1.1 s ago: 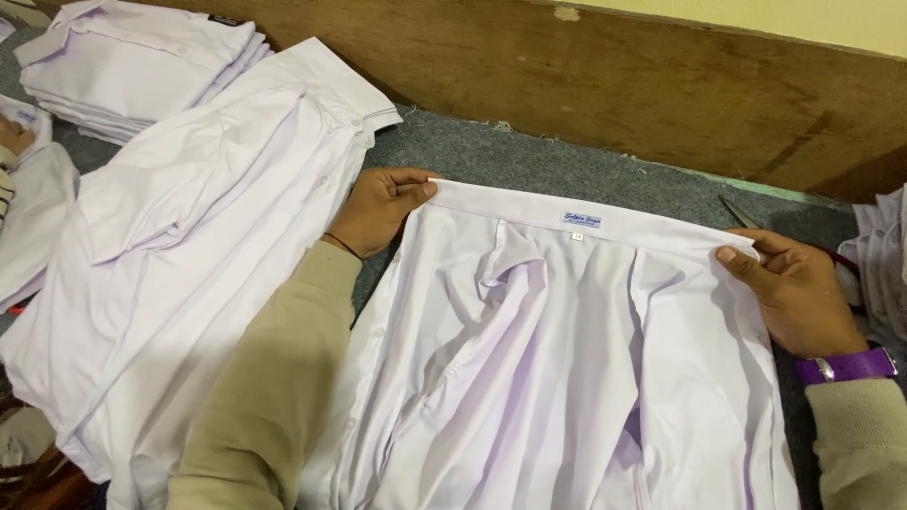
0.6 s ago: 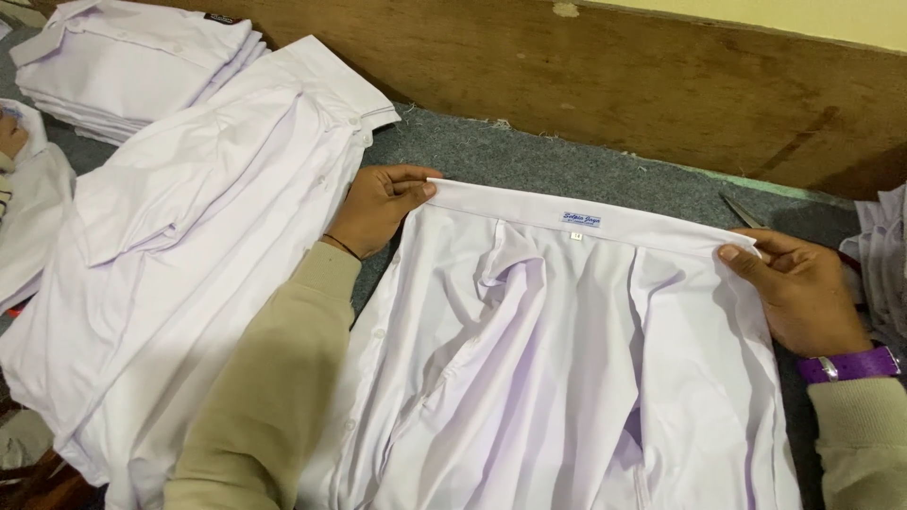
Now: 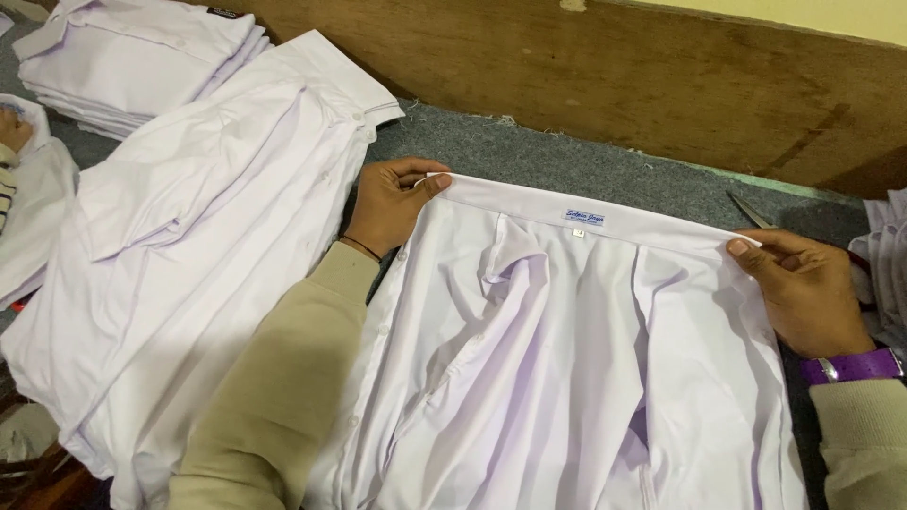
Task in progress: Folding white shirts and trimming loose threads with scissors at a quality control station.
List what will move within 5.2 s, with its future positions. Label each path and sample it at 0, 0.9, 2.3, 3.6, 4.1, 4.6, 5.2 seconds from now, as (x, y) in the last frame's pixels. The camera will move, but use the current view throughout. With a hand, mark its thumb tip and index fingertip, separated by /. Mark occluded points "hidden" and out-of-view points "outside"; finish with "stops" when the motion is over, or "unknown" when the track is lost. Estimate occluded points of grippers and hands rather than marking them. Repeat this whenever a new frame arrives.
left hand: (449, 179)/(449, 171) (480, 198)/(482, 192) (432, 166)/(440, 165) (444, 189)/(451, 177) (440, 185)/(449, 178) stops
right hand: (731, 246)/(729, 238) (616, 239)/(620, 209) (713, 232)/(718, 228) (730, 246)/(721, 229) (748, 240)/(737, 234) (740, 247)/(737, 232) (739, 243)/(733, 232)

